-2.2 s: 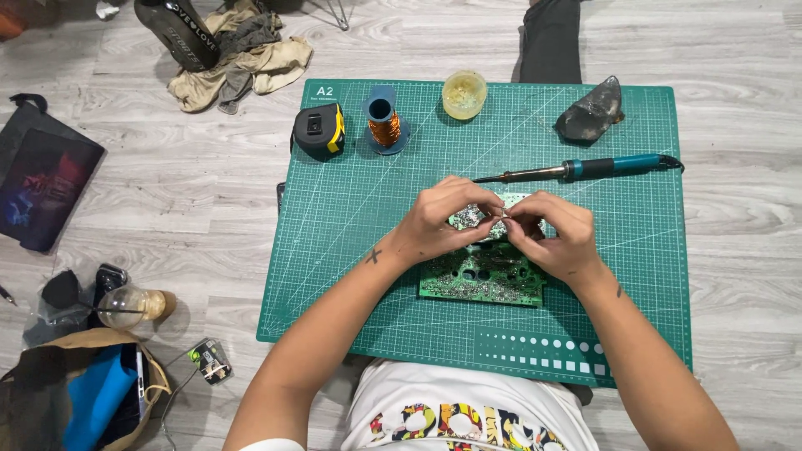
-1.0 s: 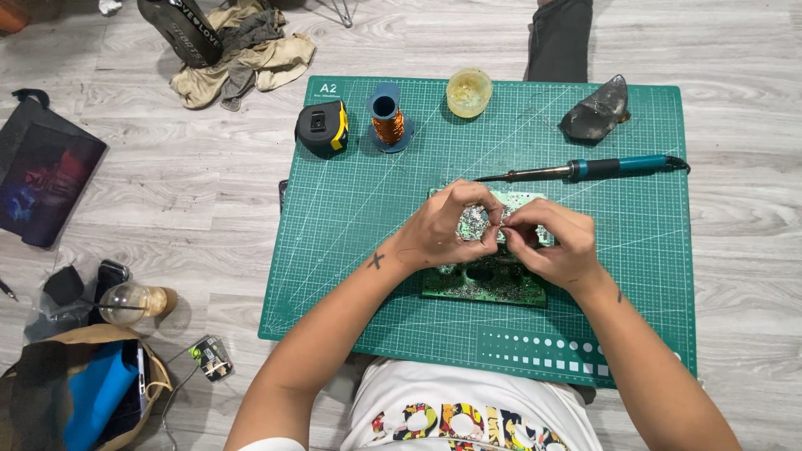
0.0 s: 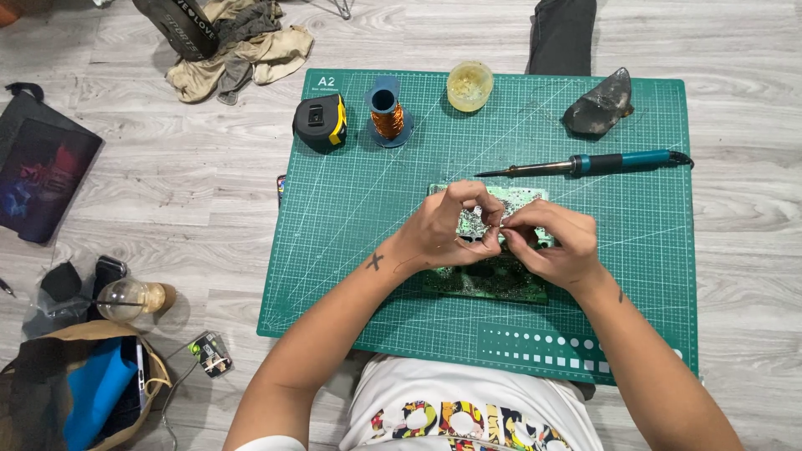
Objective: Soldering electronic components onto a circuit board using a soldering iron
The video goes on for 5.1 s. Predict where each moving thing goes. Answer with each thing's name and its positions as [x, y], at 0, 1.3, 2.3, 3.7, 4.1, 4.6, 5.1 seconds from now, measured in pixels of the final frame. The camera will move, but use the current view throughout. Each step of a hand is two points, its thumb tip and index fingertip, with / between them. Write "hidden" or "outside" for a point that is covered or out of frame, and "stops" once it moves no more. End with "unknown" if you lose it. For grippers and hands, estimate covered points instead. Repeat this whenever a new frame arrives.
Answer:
short piece of thin copper wire: [500, 225] [502, 224] [503, 224] [508, 210] [505, 207] [504, 210] [507, 219]
left hand: [493, 220]/[491, 203] [495, 220]/[490, 204] [496, 217]/[486, 206] [497, 204]/[505, 198] [491, 204]/[497, 201] [494, 207]/[497, 204] [498, 221]/[503, 208]
right hand: [509, 225]/[505, 224] [511, 224]/[510, 223] [511, 220]/[511, 224] [513, 206]/[511, 209] [513, 209]/[514, 204] [508, 210]/[508, 214] [510, 217]/[509, 219]

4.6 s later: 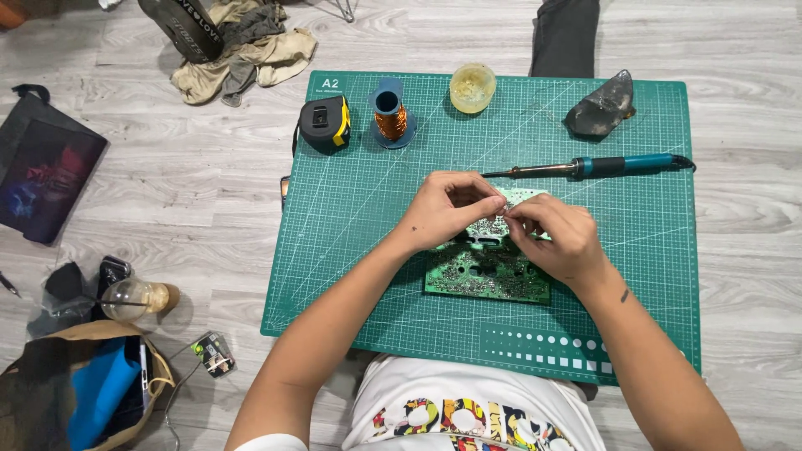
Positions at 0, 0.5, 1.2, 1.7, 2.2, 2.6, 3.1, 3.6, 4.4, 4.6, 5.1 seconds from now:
short piece of thin copper wire: [505, 208] [508, 217] [501, 225] [504, 216] [507, 226] [504, 225] [502, 218] [502, 220] [517, 270] stops
left hand: [496, 205]/[498, 202] [499, 219]/[505, 205] [498, 223]/[497, 221] [496, 223]/[509, 179] [499, 228]/[505, 222] [495, 223]/[499, 223] [490, 217]/[498, 192] [495, 219]/[496, 192] [505, 268]/[504, 258] [506, 273]/[509, 264] [506, 275]/[505, 264]
right hand: [509, 208]/[510, 211] [511, 215]/[511, 217] [506, 225]/[507, 226] [509, 217]/[510, 220] [518, 226]/[518, 227] [512, 227]/[514, 227] [516, 219]/[513, 220] [512, 219]/[511, 218] [533, 281]/[533, 278] [534, 285]/[533, 281] [529, 277]/[523, 279]

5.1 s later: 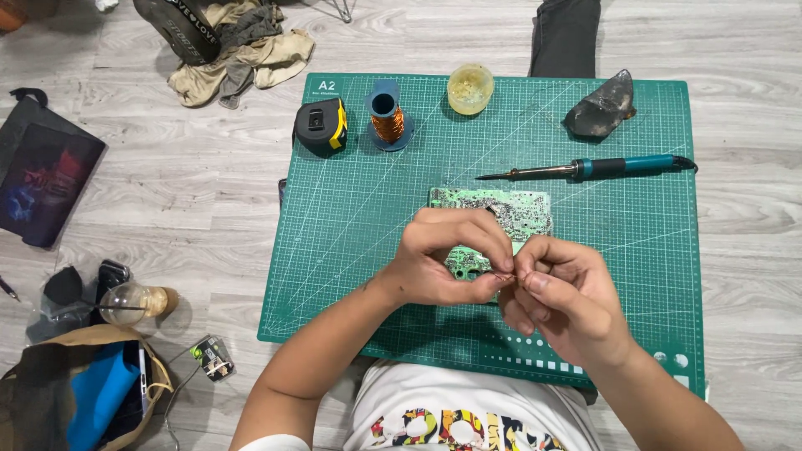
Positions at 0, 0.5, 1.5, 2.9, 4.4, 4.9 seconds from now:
short piece of thin copper wire: [513, 277] [511, 282] [517, 281] [502, 288] [498, 213] [451, 165]
left hand: [506, 280]/[505, 269] [506, 282]/[505, 278] [500, 297]/[497, 273] [494, 284]/[484, 272] [491, 211]/[497, 204] [443, 167]/[447, 165]
right hand: [529, 282]/[523, 284] [526, 283]/[520, 285] [531, 305]/[530, 287] [508, 302]/[519, 303] [507, 226]/[508, 223] [512, 205]/[515, 181]

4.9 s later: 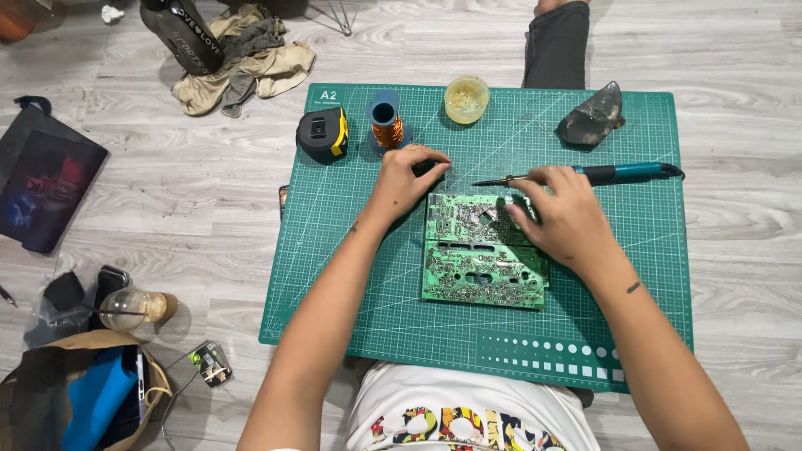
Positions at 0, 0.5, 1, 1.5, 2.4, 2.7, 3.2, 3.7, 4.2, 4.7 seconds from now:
teal-handled soldering iron: [578, 174] [578, 174] [578, 174] [578, 174] [578, 174] [578, 174] [569, 163] [620, 141] [641, 171] [609, 169]
short piece of thin copper wire: [450, 165] [451, 170] [453, 171] [449, 171] [451, 168] [453, 161] [466, 174] [475, 182] stops
left hand: [443, 167]/[447, 165] [444, 168]/[446, 166] [446, 171]/[446, 167] [442, 167]/[442, 167] [442, 169]/[451, 163] [445, 165]/[453, 159] [457, 181]/[465, 171] [466, 187]/[474, 178] stops
right hand: [510, 204]/[513, 181] [463, 204]/[468, 176] [460, 202]/[466, 178] [461, 201]/[464, 180] [463, 199]/[465, 177] [520, 177]/[510, 145] [568, 178]/[574, 148] [641, 134]/[628, 119] [660, 144]/[638, 151] [609, 146]/[591, 159]

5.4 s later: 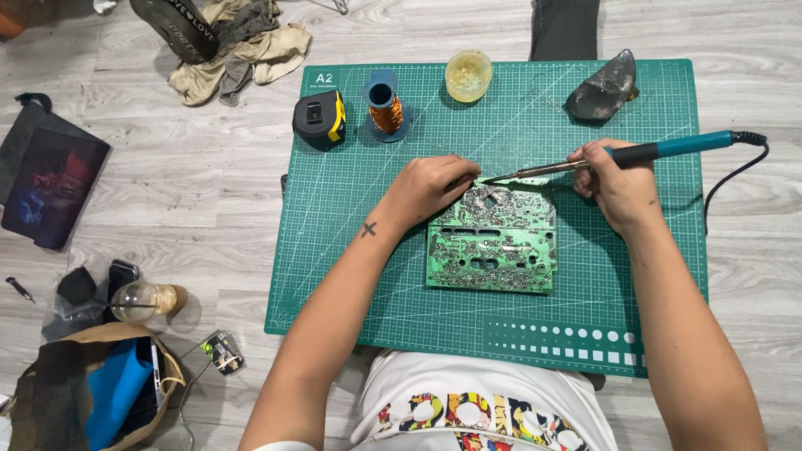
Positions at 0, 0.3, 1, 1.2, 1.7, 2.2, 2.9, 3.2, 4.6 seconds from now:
teal-handled soldering iron: [599, 159] [597, 160] [611, 156] [611, 156] [606, 155] [623, 153] [615, 155] [616, 152] [612, 161]
short piece of thin copper wire: [480, 175] [479, 175] [483, 171] [484, 172] [486, 171] [492, 175] [492, 176] [490, 172] [472, 160]
left hand: [471, 178]/[476, 171] [469, 179]/[476, 172] [473, 176]/[479, 169] [478, 181]/[482, 174] [480, 181]/[484, 173] [482, 178]/[488, 170] [483, 179]/[489, 170] [480, 180]/[488, 169] [470, 169]/[461, 160]
right hand: [586, 145]/[576, 157] [583, 146]/[576, 159] [609, 137]/[594, 151] [604, 136]/[593, 150] [597, 139]/[590, 148] [614, 131]/[608, 147] [606, 136]/[602, 149] [609, 132]/[604, 143] [626, 151]/[601, 150]

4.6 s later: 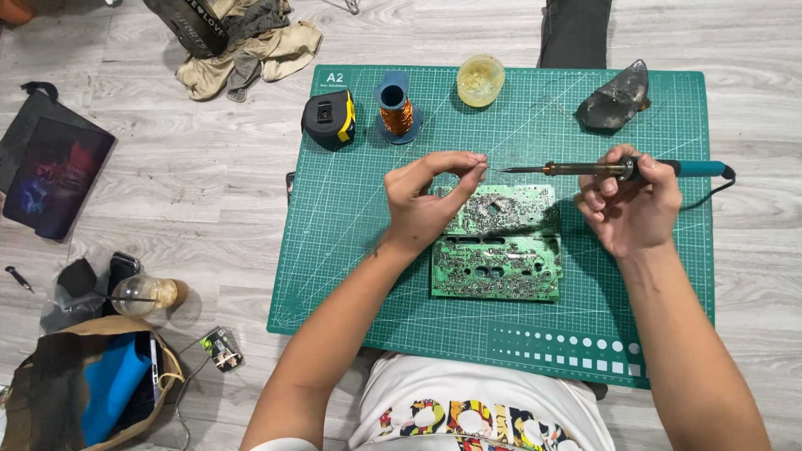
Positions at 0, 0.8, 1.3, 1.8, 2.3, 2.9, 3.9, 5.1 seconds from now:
teal-handled soldering iron: [627, 169] [615, 173] [619, 167] [613, 171] [609, 171] [606, 171] [601, 172] [599, 174]
left hand: [482, 173]/[474, 164] [474, 159]/[465, 148] [477, 159]/[469, 148] [479, 167]/[462, 141] [488, 172]/[465, 137] [488, 170]/[463, 136] [488, 177]/[462, 136] [481, 168]/[460, 142]
right hand: [641, 159]/[616, 158] [622, 179]/[604, 157] [629, 158]/[603, 156] [622, 167]/[601, 160] [617, 165]/[593, 159] [618, 164]/[590, 159] [611, 163]/[582, 160] [608, 165]/[581, 158]

